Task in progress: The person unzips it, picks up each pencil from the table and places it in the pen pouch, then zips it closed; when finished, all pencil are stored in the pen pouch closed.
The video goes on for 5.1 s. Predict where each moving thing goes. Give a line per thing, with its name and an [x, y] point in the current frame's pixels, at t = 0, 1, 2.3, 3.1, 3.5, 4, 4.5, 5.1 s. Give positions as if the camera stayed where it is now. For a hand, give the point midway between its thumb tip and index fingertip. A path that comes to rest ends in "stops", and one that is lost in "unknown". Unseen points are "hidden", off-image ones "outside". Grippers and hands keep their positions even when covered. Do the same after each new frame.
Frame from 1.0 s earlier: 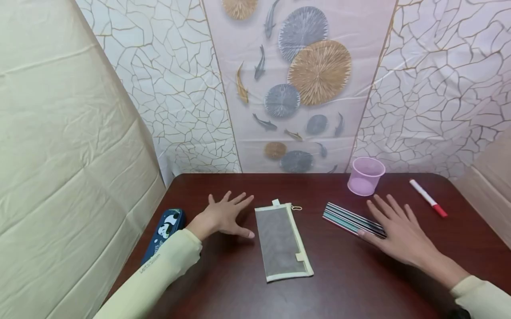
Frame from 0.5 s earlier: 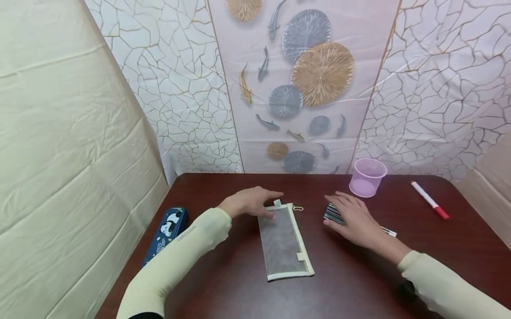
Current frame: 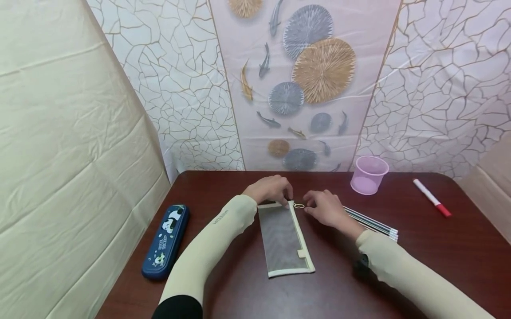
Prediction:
mesh zipper pen pouch: [285, 239] [285, 240] [284, 225] [284, 222] [290, 226] [292, 223] [295, 228] [294, 233]
left hand: [293, 203] [294, 201] [290, 185] [291, 183] [300, 184] [303, 176] [304, 210] [304, 215]
right hand: [309, 203] [303, 202] [313, 223] [319, 244] [314, 214] [311, 213] [310, 213] [304, 216]

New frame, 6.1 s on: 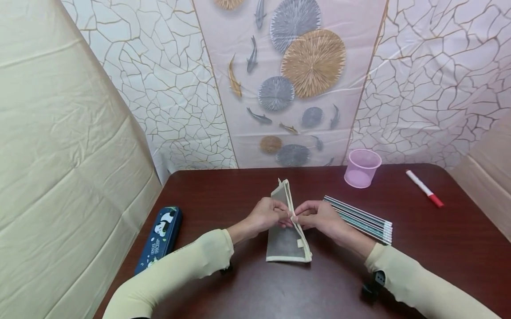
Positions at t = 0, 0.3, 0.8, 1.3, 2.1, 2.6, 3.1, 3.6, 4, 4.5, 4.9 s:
mesh zipper pen pouch: [287, 229] [287, 227] [287, 220] [286, 224] [285, 229] [282, 238] stops
left hand: [296, 215] [292, 213] [277, 203] [275, 205] [277, 206] [282, 213] stops
right hand: [298, 217] [302, 216] [310, 213] [309, 213] [306, 217] [325, 204] [349, 200] [353, 202] stops

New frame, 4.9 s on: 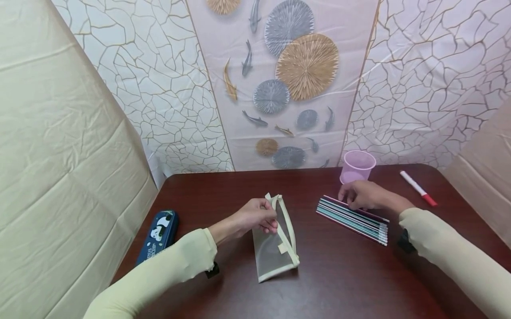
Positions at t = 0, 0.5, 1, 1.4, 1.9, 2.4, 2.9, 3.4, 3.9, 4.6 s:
red pencil: [357, 208] [360, 201] [329, 215] [306, 231] [295, 233] [291, 233] [290, 232] stops
right hand: [350, 204] [352, 197] [326, 206] [303, 220] [291, 218] [288, 217] [288, 216] [288, 215] [289, 210] [288, 210]

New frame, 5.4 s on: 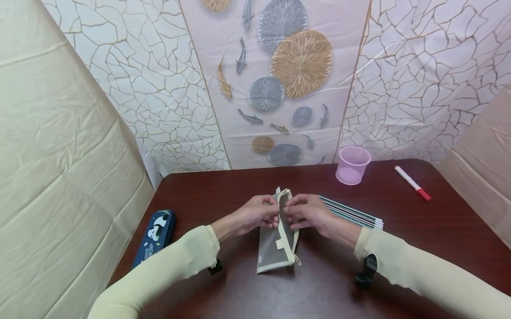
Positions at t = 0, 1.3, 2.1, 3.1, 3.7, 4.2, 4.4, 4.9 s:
teal striped pencil: hidden [349, 207] [349, 207] [354, 199] [314, 203] [290, 213] [289, 216] [284, 221]
right hand: [290, 208] [344, 199] [344, 201] [348, 196] [316, 194] [294, 202] [293, 205] [287, 212]

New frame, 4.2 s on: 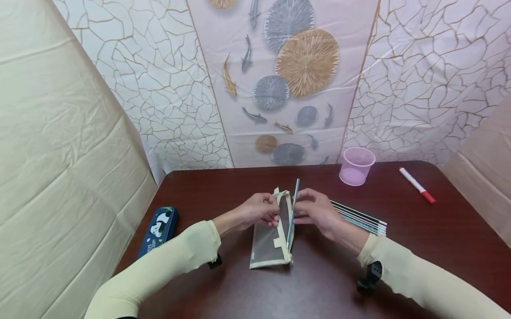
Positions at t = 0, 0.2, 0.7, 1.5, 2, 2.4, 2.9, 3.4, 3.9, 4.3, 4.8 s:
teal striped pencil: [293, 213] [292, 216] [286, 221] hidden hidden hidden hidden hidden hidden hidden hidden
right hand: [297, 202] [296, 205] [290, 212] [308, 202] [341, 194] [353, 200] [355, 205] [357, 206] [356, 206] [356, 206] [346, 200]

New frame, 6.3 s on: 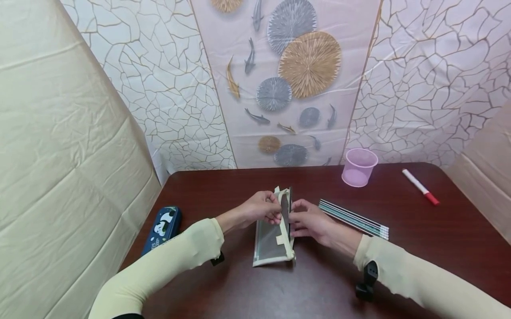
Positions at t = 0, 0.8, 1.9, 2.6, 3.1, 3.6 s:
right hand: [292, 213] [293, 215] [347, 198] [350, 207] stops

